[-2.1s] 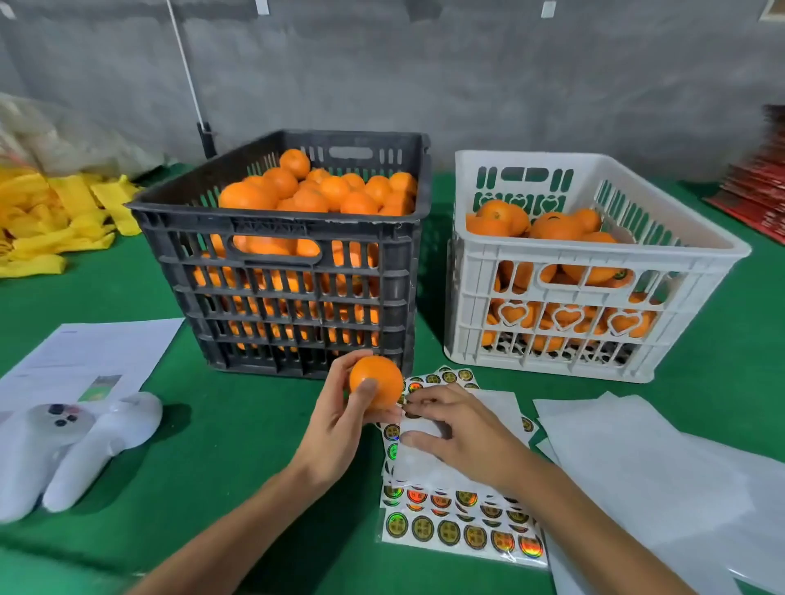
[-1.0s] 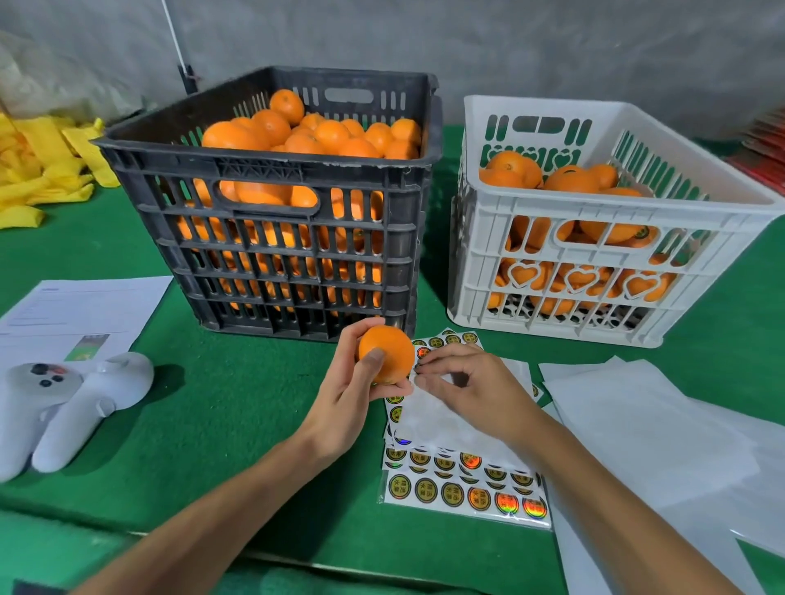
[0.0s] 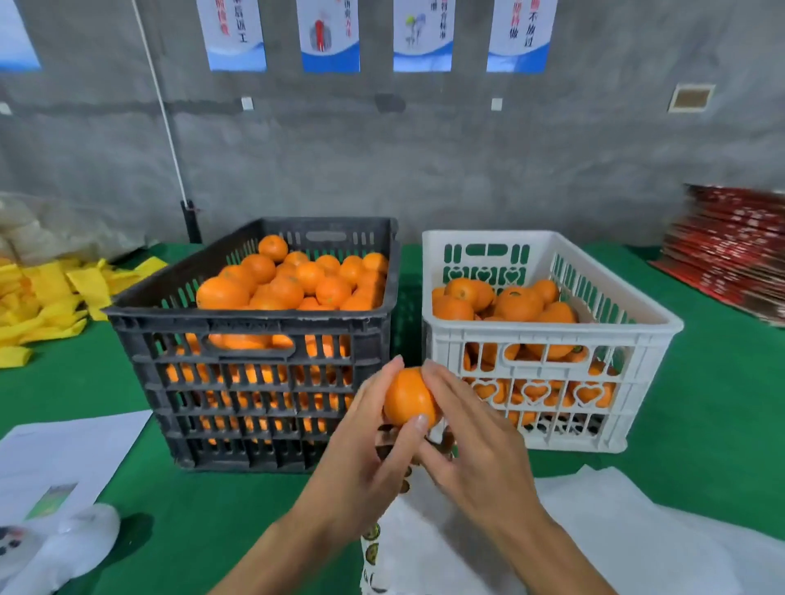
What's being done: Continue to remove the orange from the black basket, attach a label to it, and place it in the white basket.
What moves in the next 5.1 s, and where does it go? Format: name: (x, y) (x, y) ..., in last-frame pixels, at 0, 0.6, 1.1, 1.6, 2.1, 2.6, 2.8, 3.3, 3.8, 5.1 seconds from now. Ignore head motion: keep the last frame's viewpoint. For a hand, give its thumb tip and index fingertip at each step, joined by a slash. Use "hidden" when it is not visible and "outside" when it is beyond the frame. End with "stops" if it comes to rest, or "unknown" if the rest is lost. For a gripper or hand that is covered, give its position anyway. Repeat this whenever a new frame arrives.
orange: (412, 399) (482, 293) stops
orange: hidden (222, 295) (374, 394) (363, 469) (359, 488) (366, 492) (367, 484) (407, 361) (573, 457) (633, 282)
left hand: (423, 419)/(406, 357) (234, 294)/(233, 273) (391, 425)/(369, 346) (363, 466)/(365, 451) (339, 463)/(366, 473) (349, 466)/(369, 472) (356, 457)/(374, 467) (414, 330)/(416, 330) (535, 253)/(519, 229) (636, 328)/(626, 272)
right hand: (410, 423)/(427, 369) (458, 340)/(444, 313) (419, 386)/(403, 367) (395, 509)/(393, 467) (390, 512)/(407, 501) (400, 478)/(397, 484) (395, 451)/(396, 450) (412, 412)/(426, 342) (506, 278)/(500, 259) (632, 309)/(676, 257)

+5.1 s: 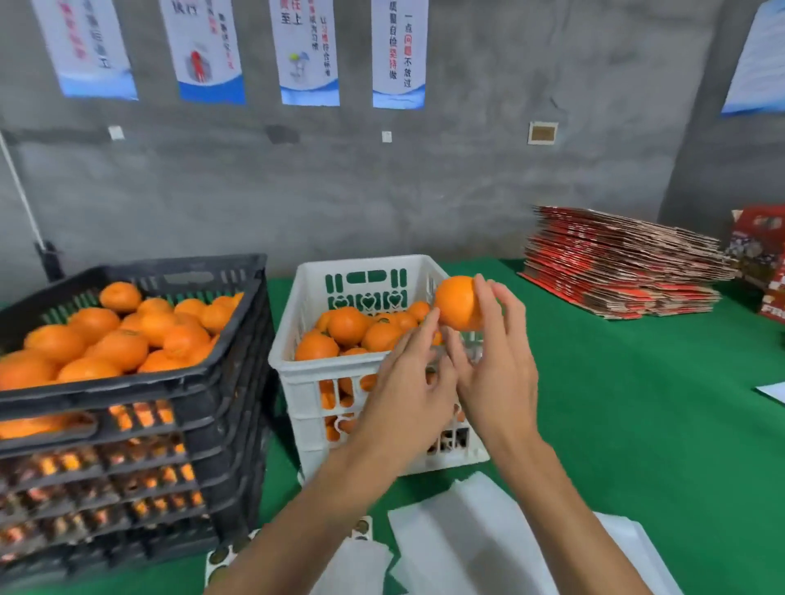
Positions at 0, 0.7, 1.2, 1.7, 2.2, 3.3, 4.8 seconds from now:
orange: (460, 303) (310, 315) stops
orange: hidden hidden hidden (133, 323) (242, 523) (257, 577) hidden
white sticker backing sheet: (352, 570) (352, 570) (352, 570) (352, 570) (352, 570) outside outside
left hand: (450, 350)/(440, 298) (95, 375)/(52, 370) (127, 376)/(90, 378) (126, 326)/(104, 304) (201, 537)/(209, 493) (212, 551)/(243, 535) (246, 277)/(244, 265)
right hand: (452, 331)/(477, 281) (185, 342)/(188, 313) (224, 342)/(223, 318) (276, 412)/(267, 400) (248, 574)/(259, 535) (264, 550)/(264, 529) (334, 327)/(331, 307)

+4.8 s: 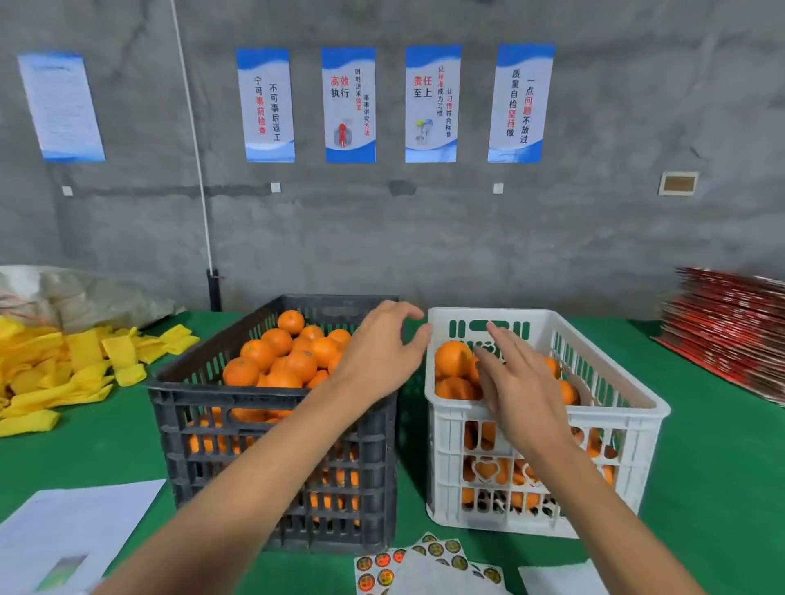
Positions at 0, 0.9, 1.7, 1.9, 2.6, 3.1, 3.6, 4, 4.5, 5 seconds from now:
orange: hidden (362, 307) (375, 540) (368, 542) (402, 588) outside (402, 582) (397, 574) (390, 553) (486, 357)
white sticker backing sheet: (442, 580) (442, 580) (442, 580) (407, 579) outside (578, 591) stops
left hand: (427, 324)/(421, 312) (376, 322)/(371, 283) (397, 567)/(369, 509) (389, 555)/(364, 515) outside/(404, 548) outside/(415, 551) outside/(394, 539) (412, 593)/(396, 540) (402, 552)/(397, 532) (444, 354)/(442, 334)
right hand: (487, 374)/(484, 355) (443, 368)/(436, 350) (416, 577)/(423, 525) outside/(422, 541) (567, 543)/(578, 542) outside/(433, 552) (426, 594)/(426, 579) (428, 584)/(429, 588) (413, 561)/(399, 525) (478, 375)/(499, 340)

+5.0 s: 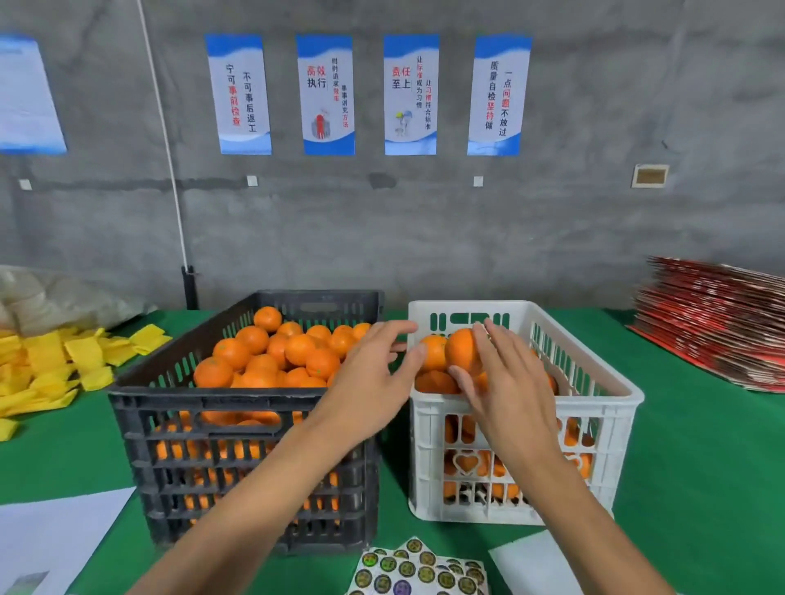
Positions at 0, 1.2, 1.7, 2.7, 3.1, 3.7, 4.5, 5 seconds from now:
orange: hidden (397, 450) (374, 550) (415, 498) (502, 345) (488, 379) stops
orange: hidden hidden hidden hidden hidden hidden (384, 397) (380, 544)
left hand: (422, 348)/(420, 328) (408, 486)/(392, 418) (392, 563)/(376, 527) (441, 530)/(414, 456) (482, 366)/(484, 308) (346, 390)/(346, 364) (397, 431)/(374, 371) (396, 565)/(368, 514)
right hand: (457, 368)/(478, 332) (400, 452)/(405, 418) outside/(412, 569) (444, 471)/(424, 469) (502, 356)/(517, 338) (459, 394)/(456, 388) (406, 434)/(404, 400) (410, 562)/(400, 530)

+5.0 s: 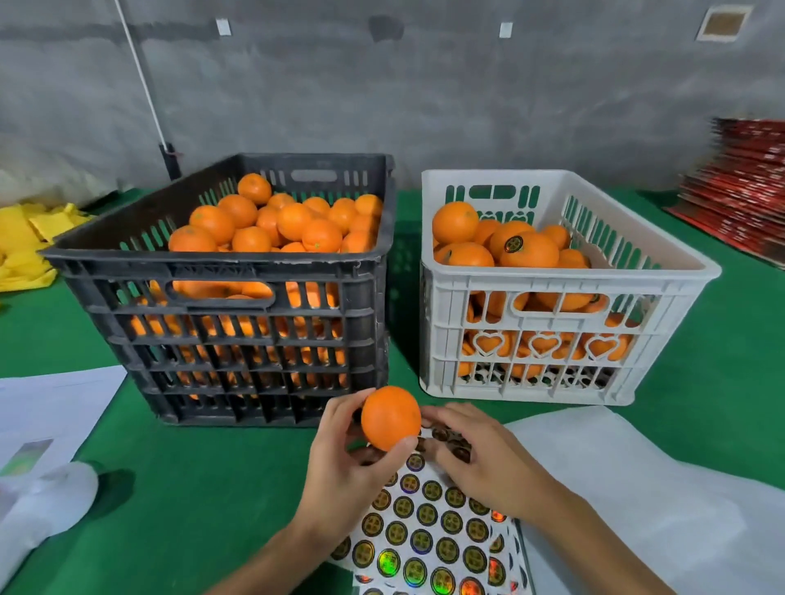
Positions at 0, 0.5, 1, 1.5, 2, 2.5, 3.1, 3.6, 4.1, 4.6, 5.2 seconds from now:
orange: (391, 417) (384, 423) (384, 409) (509, 213) (586, 256) stops
orange: hidden hidden hidden hidden hidden (329, 223) (415, 405) (386, 425) (387, 428) (387, 429) (404, 414)
left hand: (413, 442)/(381, 393) (389, 424)/(382, 403) (391, 412)/(390, 391) (522, 216)/(497, 160) (335, 257)/(324, 217) (326, 250)/(336, 221) (438, 432)/(405, 361) (395, 425)/(377, 410) (396, 432)/(382, 414) (395, 428)/(382, 411) (417, 418)/(400, 392)
right hand: (426, 437)/(415, 407) (411, 447)/(409, 441) (412, 396)/(399, 390) (527, 242)/(579, 192) (571, 257)/(570, 251) (571, 260)/(567, 252) (451, 416)/(439, 413) (405, 498)/(400, 454) (410, 502)/(402, 463) (414, 481)/(411, 467) (430, 417)/(416, 392)

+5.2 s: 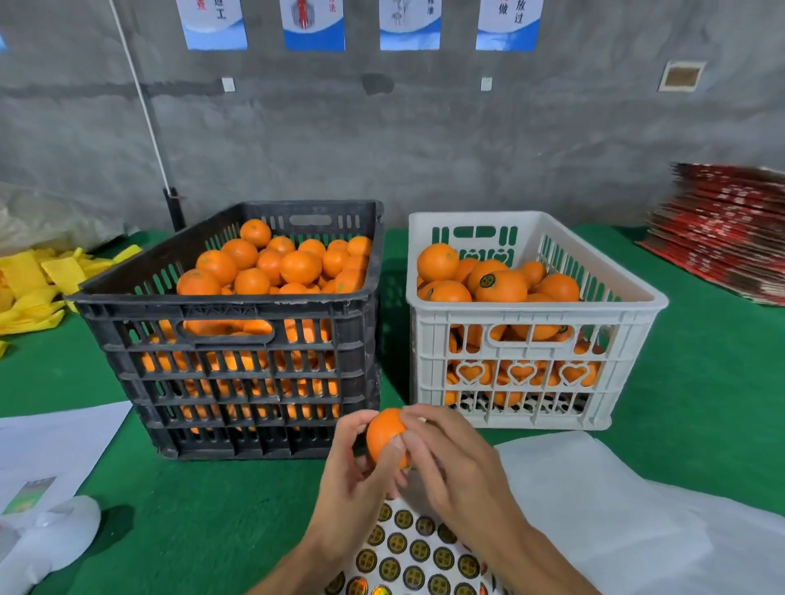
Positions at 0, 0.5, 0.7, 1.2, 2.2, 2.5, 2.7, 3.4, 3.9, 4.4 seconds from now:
orange: (390, 437) (532, 216) (591, 268) (591, 268) hidden hidden hidden hidden hidden hidden
orange: hidden hidden hidden hidden (377, 438) (364, 437) (360, 442) stops
left hand: (402, 441)/(388, 419) (481, 211)/(469, 184) (336, 253)/(332, 246) (317, 318)/(328, 299) (388, 458)/(364, 415) (363, 446)/(348, 414) (351, 445)/(346, 416) (340, 439)/(355, 421) stops
right hand: (415, 441)/(402, 418) (520, 236)/(533, 210) (468, 275)/(469, 254) (448, 296)/(442, 283) (412, 482)/(405, 446) (385, 528)/(371, 471) (379, 512)/(367, 478) (379, 518)/(376, 477) (383, 495)/(390, 491) (378, 545)/(366, 484)

